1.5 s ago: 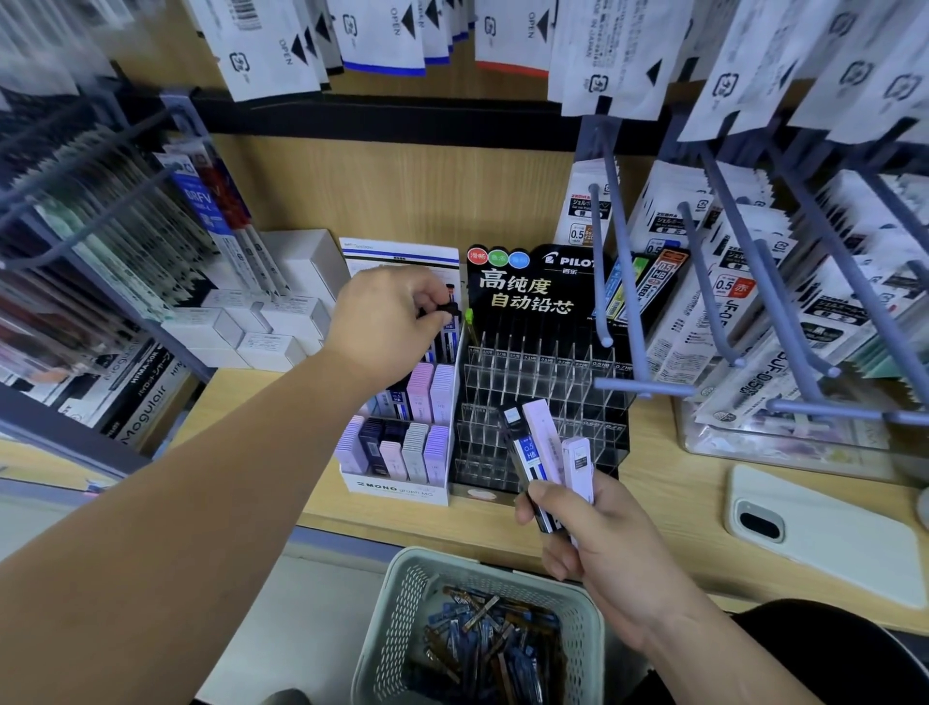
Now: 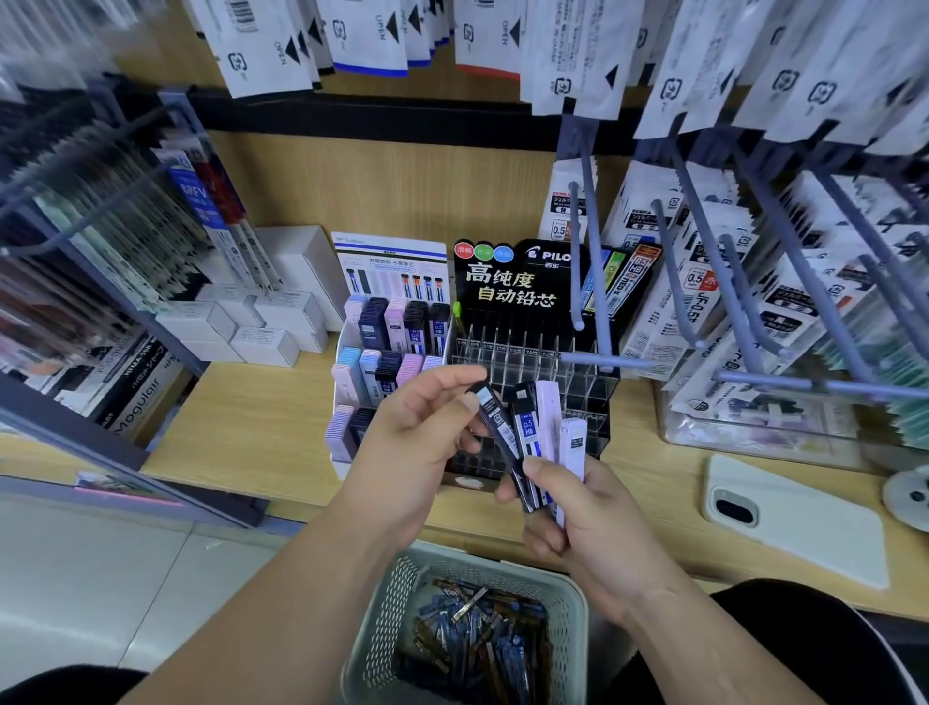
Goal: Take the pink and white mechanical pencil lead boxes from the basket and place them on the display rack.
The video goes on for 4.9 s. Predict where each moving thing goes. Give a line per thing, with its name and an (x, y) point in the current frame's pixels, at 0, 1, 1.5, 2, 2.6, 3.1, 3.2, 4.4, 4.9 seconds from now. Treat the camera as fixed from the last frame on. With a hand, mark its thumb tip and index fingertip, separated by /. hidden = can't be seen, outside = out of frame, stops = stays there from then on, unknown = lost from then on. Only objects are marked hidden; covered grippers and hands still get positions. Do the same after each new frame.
black pencil lead case: (504, 440) (404, 329) (411, 324) (418, 327) (416, 322) (415, 328) (415, 328) hidden hidden
black pencil lead case: (530, 436) (527, 450) (526, 449) (526, 449) (521, 450) (511, 466) (511, 466) (434, 319) (437, 317)
lavender-white pencil lead case: (572, 454) (569, 457) (568, 455) (569, 456) (567, 455) (555, 464) (558, 463) (568, 457) (565, 456)
left hand: (475, 402)/(487, 378) (394, 296)/(386, 287) (417, 323)/(418, 312) (423, 327)/(427, 310) (413, 330)/(408, 300) (504, 435)/(505, 437) (502, 434)/(506, 434) (425, 302)/(428, 293) (427, 321)/(428, 304)
right hand: (524, 462)/(503, 452) (519, 463)/(511, 466) (520, 465)/(515, 471) (520, 465)/(513, 468) (517, 467)/(514, 473) (506, 473)/(498, 478) (507, 470)/(497, 474) (518, 463)/(516, 470) (516, 464)/(516, 476)

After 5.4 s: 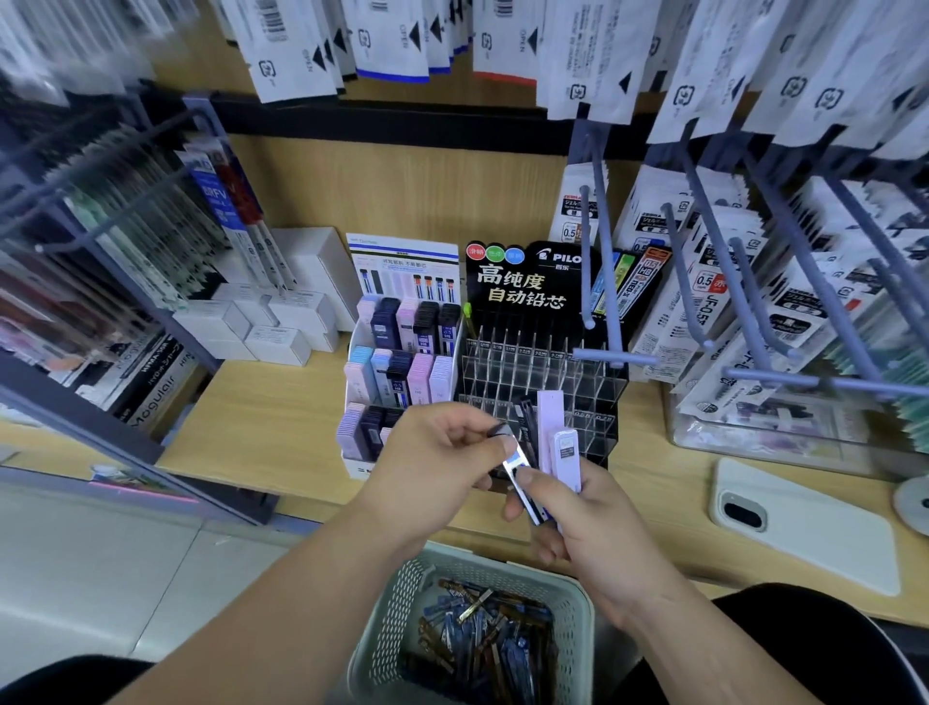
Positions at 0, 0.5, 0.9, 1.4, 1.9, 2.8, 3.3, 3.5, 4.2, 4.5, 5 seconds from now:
black pencil lead case: (521, 475) (444, 343) (446, 322) (448, 323) (451, 311) hidden hidden hidden hidden hidden hidden
black pencil lead case: (527, 432) (535, 430) (537, 428) (536, 426) (528, 430) (441, 345) (438, 321) (432, 329) (424, 327) stops
pink pencil lead case: (550, 427) (557, 422) (560, 421) (561, 419) (552, 423) (539, 434) (543, 429) (542, 428) (508, 459) (477, 488) (458, 519)
lavender-white pencil lead case: (566, 462) (571, 459) (575, 457) (575, 456) (569, 458) (562, 466) (567, 463) (565, 462) (540, 483) (538, 493) (539, 494)
left hand: (509, 444)/(512, 442) (430, 326)/(427, 311) (440, 312)/(446, 305) (444, 314)/(449, 304) (495, 352)/(491, 356) (419, 317)/(432, 307) (430, 299)/(442, 287) (433, 327)/(441, 313) (496, 437)/(510, 438) (465, 454)/(468, 448) (442, 503)/(427, 489)
right hand: (519, 469)/(510, 476) (526, 468)/(515, 469) (523, 463)/(518, 465) (529, 469)/(513, 467) (523, 476)/(505, 470) (516, 482)/(504, 476) (517, 479)/(507, 475) (517, 478)/(507, 475) (491, 509)/(517, 522) (491, 510)/(499, 525) (495, 513)/(498, 525)

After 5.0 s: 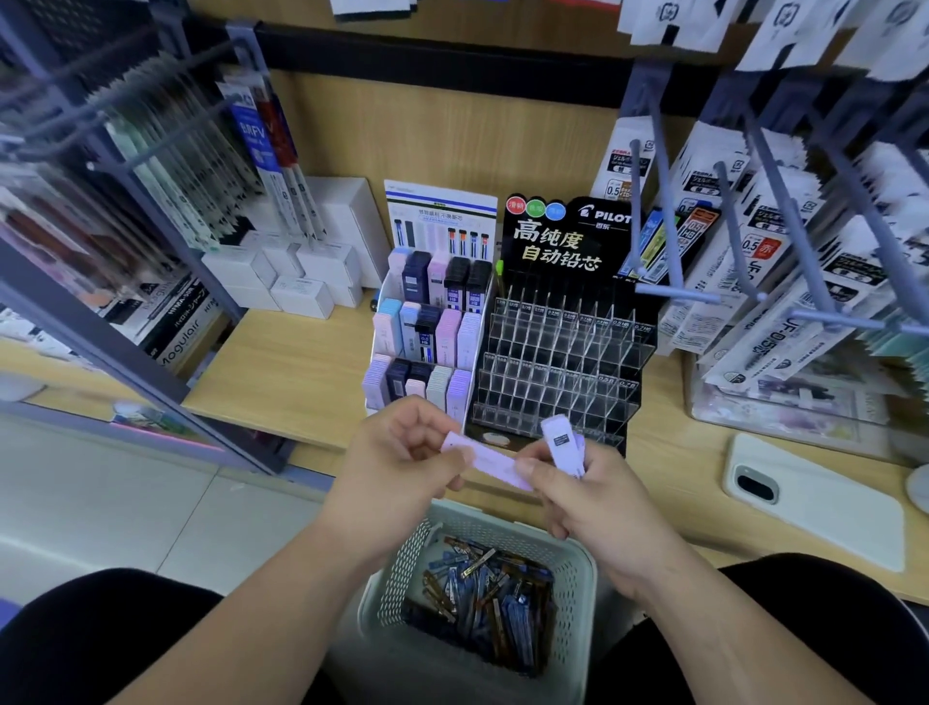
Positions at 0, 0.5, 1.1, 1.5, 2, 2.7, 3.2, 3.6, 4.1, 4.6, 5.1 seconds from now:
pink pencil lead case: (488, 462) (478, 479) (422, 371) (442, 333) stops
lavender-white pencil lead case: (563, 448) (540, 427) (565, 419) (562, 419) (557, 419) (558, 418) (541, 423) (519, 421) (487, 394) (465, 335) (466, 340)
purple pencil lead case: (579, 449) (557, 432) (563, 430) (567, 429) (572, 428) (573, 427) (560, 431) (557, 455) (562, 436) (562, 450) (559, 446)
left hand: (468, 450)/(455, 436) (490, 464)/(511, 424) (417, 355)/(417, 341) (439, 317)/(433, 309) (440, 334)/(436, 326) (446, 333)/(443, 326) (483, 357)/(470, 347) (498, 395)/(506, 388) (465, 373)/(460, 364) (464, 315)/(459, 313) (455, 332)/(456, 320)
right hand: (518, 464)/(522, 475) (494, 437)/(499, 451) (522, 422)/(518, 429) (519, 421)/(514, 429) (514, 424)/(514, 433) (514, 424)/(518, 433) (502, 448)/(506, 442) (538, 397)/(503, 445) (524, 415)/(510, 428) (559, 394)/(514, 422) (553, 400)/(510, 428)

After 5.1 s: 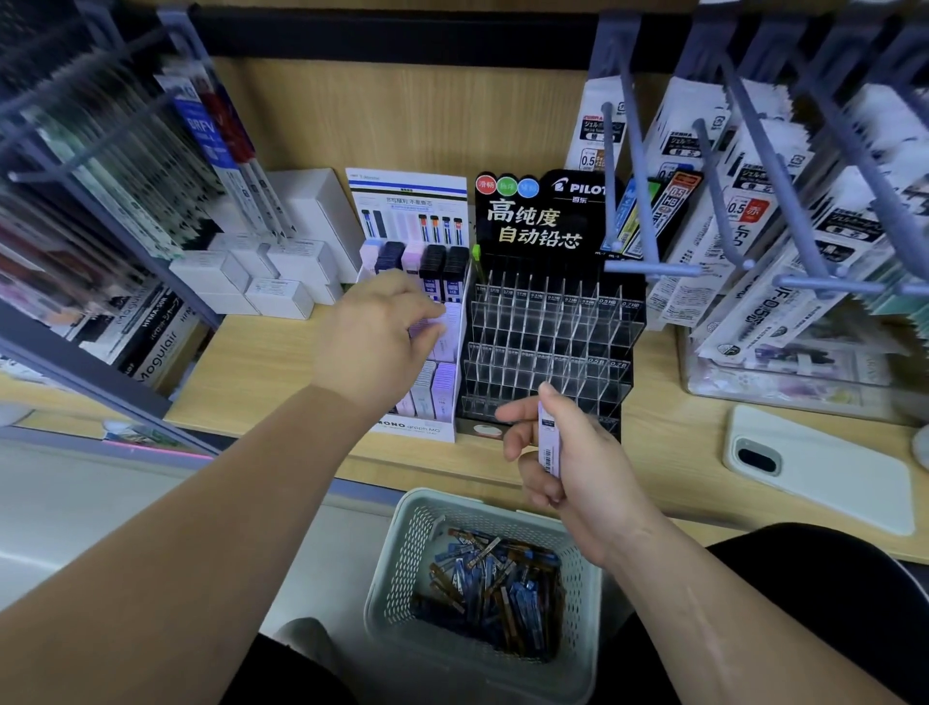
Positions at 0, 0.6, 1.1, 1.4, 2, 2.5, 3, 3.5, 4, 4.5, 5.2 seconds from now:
purple pencil lead case: (549, 436) (551, 434) (555, 439) (551, 454) (455, 381) (414, 399) (437, 397) stops
left hand: (434, 324)/(434, 312) (441, 333)/(439, 324) (430, 344)/(421, 317) (367, 425)/(361, 375) (398, 412)/(388, 354) (394, 411)/(400, 430) (363, 418)/(360, 353) (356, 414)/(360, 355) (336, 456)/(319, 393) (362, 529)/(363, 526) (388, 537)/(384, 565)
right hand: (540, 389)/(497, 421) (546, 381)/(499, 415) (551, 404)/(523, 413) (553, 399)/(509, 420) (470, 348)/(462, 343) (434, 372)/(429, 363) (451, 381)/(444, 369) (443, 397)/(440, 387) (410, 529)/(423, 536) (431, 526)/(429, 534) (416, 520)/(417, 528)

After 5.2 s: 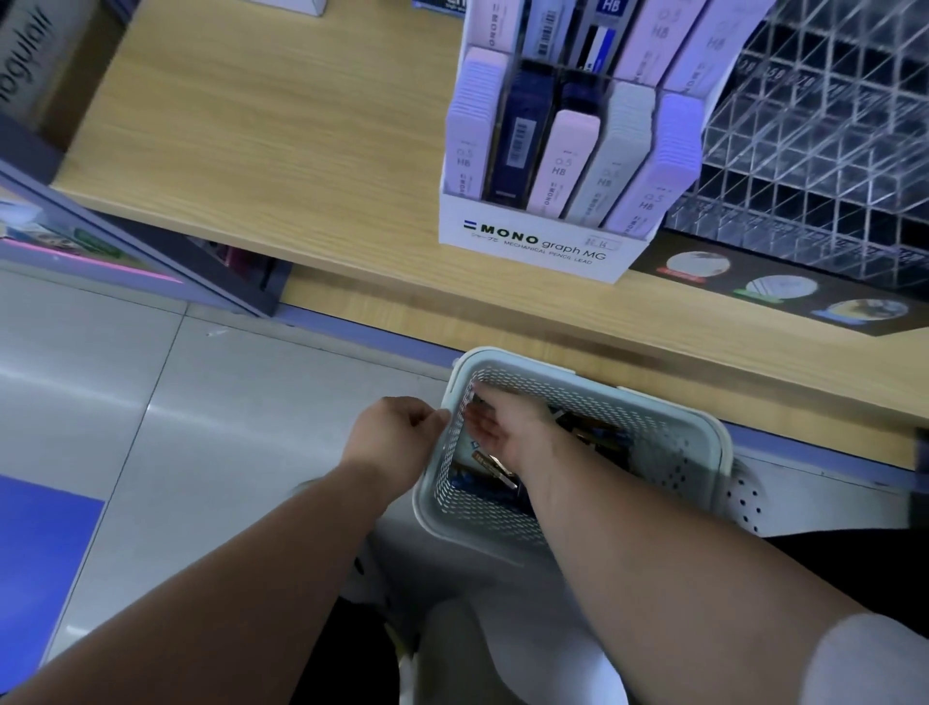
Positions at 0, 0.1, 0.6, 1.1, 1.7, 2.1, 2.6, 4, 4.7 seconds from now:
gray-white pencil lead case: (472, 400) (472, 400) (487, 413) (543, 434) (830, 308) (806, 144) (669, 128) (601, 167) (561, 170)
left hand: (443, 409)/(438, 443) (441, 408)/(439, 442) (440, 408)/(438, 435) (521, 360)/(538, 382) (770, 173)/(873, 185) outside (482, 68)/(498, 58) (483, 81)/(479, 70) (469, 75)/(486, 92)
right hand: (467, 386)/(468, 395) (465, 386)/(465, 395) (474, 429)/(469, 421) (539, 496)/(522, 483) (773, 320)/(799, 315) (838, 97)/outside (736, 106)/(687, 41) (617, 192)/(652, 88) (599, 198)/(658, 112)

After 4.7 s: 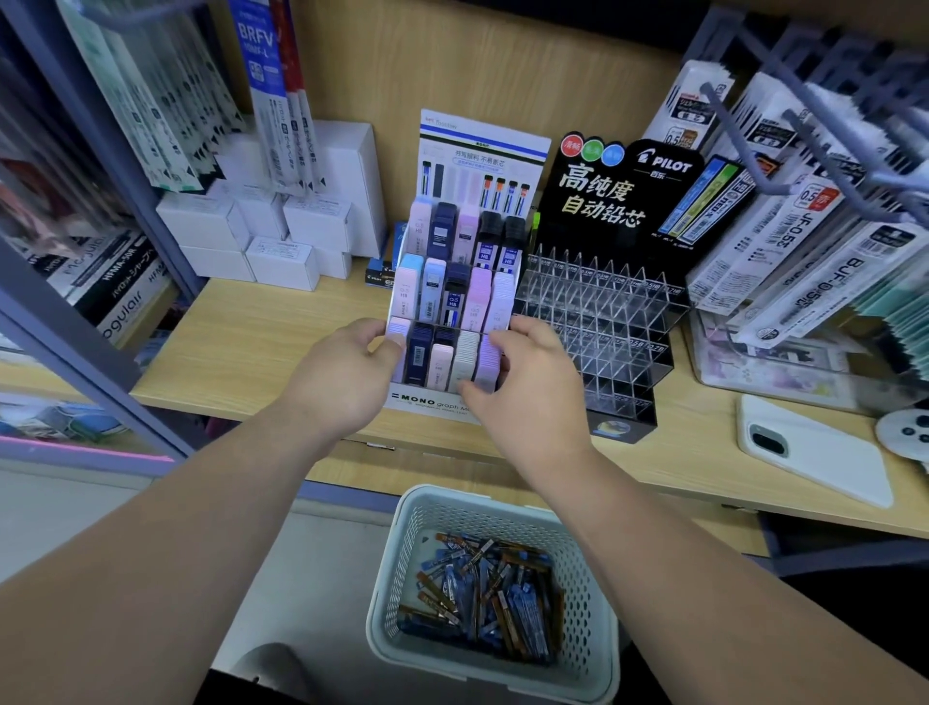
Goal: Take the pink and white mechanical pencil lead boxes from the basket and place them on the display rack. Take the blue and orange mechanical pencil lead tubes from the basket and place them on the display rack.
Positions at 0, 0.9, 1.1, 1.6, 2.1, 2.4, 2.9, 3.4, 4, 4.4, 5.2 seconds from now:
bunch of blue and orange lead tubes: hidden hidden hidden hidden hidden hidden (478, 595) (473, 589) (460, 598) (453, 594) (535, 530)
left hand: (397, 331)/(406, 336) (364, 366)/(343, 366) (356, 477)/(343, 484) (380, 583)/(379, 590) (361, 605)/(385, 605) (377, 588)/(379, 602) (377, 587)/(374, 599) (382, 584)/(376, 594) (378, 584)/(372, 599) (382, 582)/(376, 597) (480, 503)/(496, 489)
right hand: (466, 380)/(489, 340) (499, 432)/(510, 395) (507, 529)/(517, 531) (483, 596)/(540, 600) (471, 604)/(538, 597) (462, 616)/(516, 591) (459, 618)/(479, 592) (460, 603)/(472, 570) (448, 634)/(451, 617) (440, 634)/(443, 615) (510, 567)/(503, 551)

